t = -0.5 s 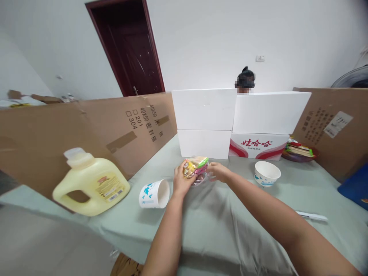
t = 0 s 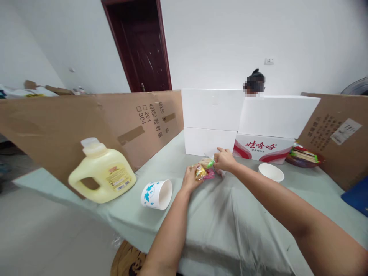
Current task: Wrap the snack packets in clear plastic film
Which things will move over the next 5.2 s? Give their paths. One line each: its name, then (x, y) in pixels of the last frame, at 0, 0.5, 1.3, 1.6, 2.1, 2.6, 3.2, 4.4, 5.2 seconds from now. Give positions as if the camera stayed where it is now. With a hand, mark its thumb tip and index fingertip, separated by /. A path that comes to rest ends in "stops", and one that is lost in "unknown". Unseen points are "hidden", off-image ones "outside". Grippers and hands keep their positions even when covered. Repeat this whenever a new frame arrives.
white paper bowl with blue pattern: (157, 195) (157, 195) (150, 186) (168, 170) (161, 174) stops
clear plastic bowl: (215, 163) (220, 160) (215, 161) (231, 153) (239, 164) stops
white snack packet: hidden hidden hidden hidden hidden hidden (226, 152) (259, 210) (266, 209)
clear plastic film sheet: hidden hidden hidden hidden hidden hidden (224, 153) (258, 211) (255, 206)
left hand: (201, 180)/(198, 165) (212, 179)/(203, 162) (147, 181)/(144, 184) (154, 175)/(143, 174) (175, 180)/(173, 175) (221, 166)/(223, 155) (211, 152)/(212, 148) (244, 199)/(244, 200) (229, 188)/(227, 186)
right hand: (216, 165)/(215, 163) (222, 162)/(222, 160) (219, 172)/(218, 171) (235, 159)/(237, 158) (245, 168)/(246, 172) (265, 180)/(266, 181) (312, 226)/(304, 216) (268, 227)/(267, 198) (282, 230)/(275, 225)

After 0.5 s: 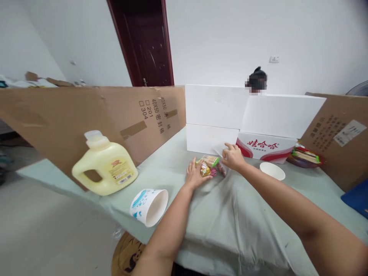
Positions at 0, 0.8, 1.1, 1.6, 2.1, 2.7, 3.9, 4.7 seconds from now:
white paper bowl with blue pattern: (149, 207) (152, 181) (170, 166) (163, 170) stops
clear plastic bowl: (221, 158) (217, 159) (233, 151) (241, 163) stops
white snack packet: hidden hidden hidden hidden hidden (229, 150) (259, 208) (267, 207)
clear plastic film sheet: hidden hidden hidden hidden hidden (226, 151) (258, 209) (255, 204)
left hand: (213, 176)/(204, 159) (149, 176)/(146, 178) (156, 170)/(145, 169) (177, 176)/(174, 171) (223, 164)/(225, 153) (213, 150)/(215, 145) (245, 197)/(245, 198) (230, 185)/(228, 183)
right hand: (224, 159)/(223, 158) (221, 169)/(219, 169) (236, 157)/(239, 157) (247, 167)/(247, 171) (266, 179)/(267, 180) (311, 225)/(303, 215) (268, 225)/(267, 197) (281, 227)/(275, 223)

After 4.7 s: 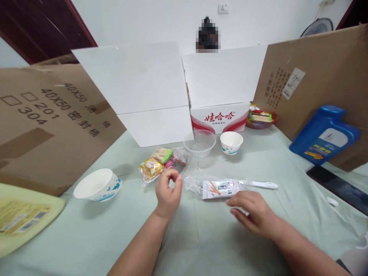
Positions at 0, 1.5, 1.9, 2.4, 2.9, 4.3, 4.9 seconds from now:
white snack packet: (220, 189) (223, 193) (223, 184) (200, 145) stops
clear plastic film sheet: (210, 188) (223, 205) (218, 207) (208, 209) (212, 220) (208, 206) (215, 216)
left hand: (180, 178)/(179, 176) (211, 220)/(210, 180) (208, 224)/(205, 180) (202, 227)/(200, 184) (179, 211)/(184, 183) outside/(199, 245) (184, 236)/(194, 233)
right hand: (234, 205)/(227, 203) (242, 185)/(245, 178) (230, 193)/(224, 180) (200, 148)/(199, 139) (226, 226)/(221, 188) (247, 259)/(236, 228) (261, 233)/(255, 238)

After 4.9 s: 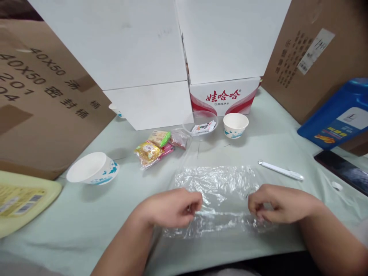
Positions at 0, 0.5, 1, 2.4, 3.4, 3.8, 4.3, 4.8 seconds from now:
clear plastic film sheet: (217, 199) (217, 194) (218, 190) (214, 175) (213, 173) (228, 189) (235, 188) (230, 186)
left hand: (186, 219)/(195, 216) (191, 177)/(194, 172) (187, 167)/(189, 160) (180, 192)/(183, 194) (176, 159)/(178, 158) (216, 195)/(223, 183) (227, 218)/(240, 208) (226, 210)/(233, 200)
right hand: (264, 216)/(259, 221) (244, 178)/(238, 171) (245, 174)/(240, 174) (247, 186)/(246, 190) (245, 171)/(246, 173) (254, 205)/(241, 199) (242, 161)/(231, 162) (228, 180)/(219, 171)

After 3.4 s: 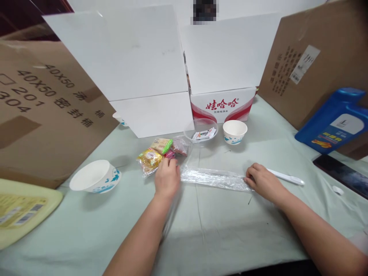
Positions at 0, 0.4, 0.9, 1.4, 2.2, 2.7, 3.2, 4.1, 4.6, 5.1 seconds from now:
dark red snack packet: (180, 148) (180, 148) (180, 148) (180, 148) (180, 148) (180, 148) (180, 148) (180, 148) (178, 147) (214, 172)
clear plastic film sheet: (214, 179) (230, 195) (237, 194) (232, 192) (228, 187) (228, 183) (225, 183) (233, 127) hidden hidden
left hand: (178, 166)/(179, 165) (218, 202)/(224, 190) (229, 226)/(243, 214) (229, 217)/(235, 207) (218, 201)/(229, 200) (219, 201)/(232, 199) (221, 198)/(228, 190) (217, 195)/(216, 191) (216, 195)/(216, 192) (210, 187)/(218, 178)
right hand: (246, 177)/(247, 179) (256, 211)/(243, 205) (242, 167)/(231, 168) (229, 186)/(220, 177) (238, 207)/(233, 212) (234, 176)/(228, 174) (228, 174)/(229, 174) (234, 121)/(233, 121) (176, 152)/(176, 138) (229, 182)/(218, 182)

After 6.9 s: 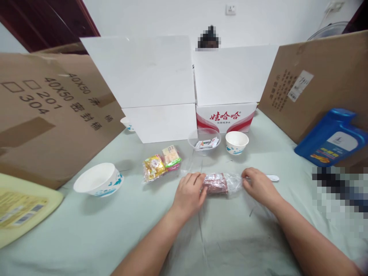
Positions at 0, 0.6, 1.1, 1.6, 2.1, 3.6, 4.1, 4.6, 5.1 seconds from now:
dark red snack packet: (215, 183) (214, 185) (212, 184) (219, 144) (200, 141) stops
clear plastic film sheet: (223, 183) (210, 199) (209, 192) (214, 202) (208, 206) (223, 200) (227, 199) (225, 200) (233, 199)
left hand: (202, 187)/(206, 178) (206, 227)/(204, 230) (204, 202)/(205, 172) (202, 223)/(202, 181) (198, 218)/(198, 182) (196, 180)/(198, 173) (224, 224)/(233, 205) stops
right hand: (247, 179)/(242, 178) (235, 214)/(239, 220) (223, 197)/(216, 183) (225, 144)/(219, 139) (216, 200)/(212, 179) (254, 192)/(249, 189) (251, 184)/(249, 180) (243, 190)/(239, 189) (248, 184)/(249, 179)

